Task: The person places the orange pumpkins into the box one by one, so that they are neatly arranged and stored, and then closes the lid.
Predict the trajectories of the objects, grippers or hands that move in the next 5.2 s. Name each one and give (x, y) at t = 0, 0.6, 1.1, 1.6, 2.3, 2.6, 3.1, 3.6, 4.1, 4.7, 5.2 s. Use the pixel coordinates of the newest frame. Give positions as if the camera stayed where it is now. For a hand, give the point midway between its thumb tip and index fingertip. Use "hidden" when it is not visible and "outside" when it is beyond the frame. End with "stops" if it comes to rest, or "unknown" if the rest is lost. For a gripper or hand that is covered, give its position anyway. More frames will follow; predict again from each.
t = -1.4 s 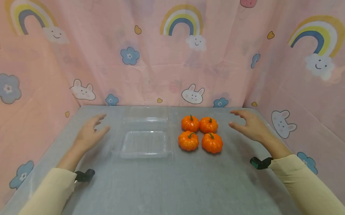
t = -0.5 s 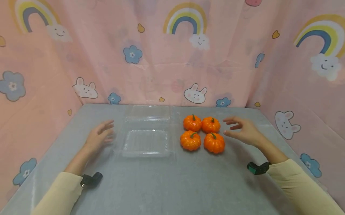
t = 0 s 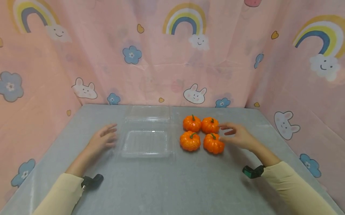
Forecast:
small orange pumpkin: (214, 144) (214, 144) (214, 144) (214, 144) (214, 144) (214, 144) (214, 143) (215, 140) (216, 136) (214, 130) (209, 128)
right hand: (222, 132) (219, 136) (218, 137) (218, 138) (218, 139) (217, 139) (219, 138) (220, 135) (220, 132) (218, 126) (212, 124)

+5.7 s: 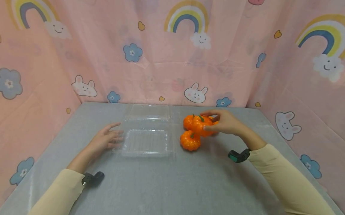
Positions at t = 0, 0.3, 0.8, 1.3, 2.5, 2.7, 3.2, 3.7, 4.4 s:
small orange pumpkin: (203, 126) (198, 125) (189, 125) (178, 125) (155, 129) (151, 129) (142, 131) (136, 135) (131, 141)
right hand: (206, 121) (201, 120) (192, 120) (182, 121) (159, 125) (155, 125) (146, 127) (140, 131) (135, 137)

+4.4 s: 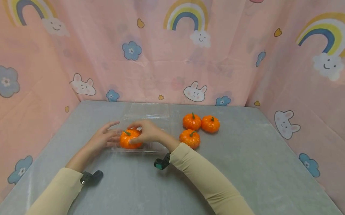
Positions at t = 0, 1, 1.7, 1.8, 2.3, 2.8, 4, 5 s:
right hand: (134, 136) (134, 138) (134, 136) (134, 135) (140, 134) (149, 131) (176, 125) (194, 128)

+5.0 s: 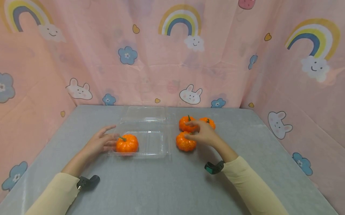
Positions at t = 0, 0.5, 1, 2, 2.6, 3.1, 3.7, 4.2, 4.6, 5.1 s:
small orange pumpkin: (186, 142) (186, 142) (186, 141) (186, 142) (185, 139) (185, 135) (181, 132) (176, 131) (171, 131) (163, 132)
right hand: (190, 130) (192, 135) (193, 137) (192, 138) (192, 136) (191, 131) (187, 128) (183, 127) (178, 128) (170, 129)

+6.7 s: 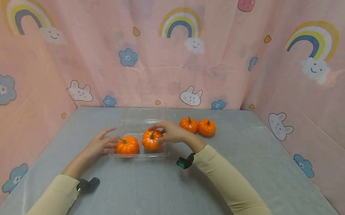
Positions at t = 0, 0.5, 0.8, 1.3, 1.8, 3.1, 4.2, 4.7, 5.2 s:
right hand: (158, 137) (156, 140) (155, 140) (155, 142) (156, 142) (159, 129) (176, 116) (184, 114) (194, 112)

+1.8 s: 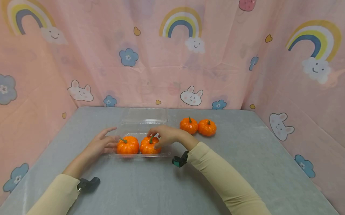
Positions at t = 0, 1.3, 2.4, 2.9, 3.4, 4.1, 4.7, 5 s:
right hand: (156, 142) (159, 129) (176, 116) (185, 114) (195, 112) (205, 114) (211, 116) (213, 118)

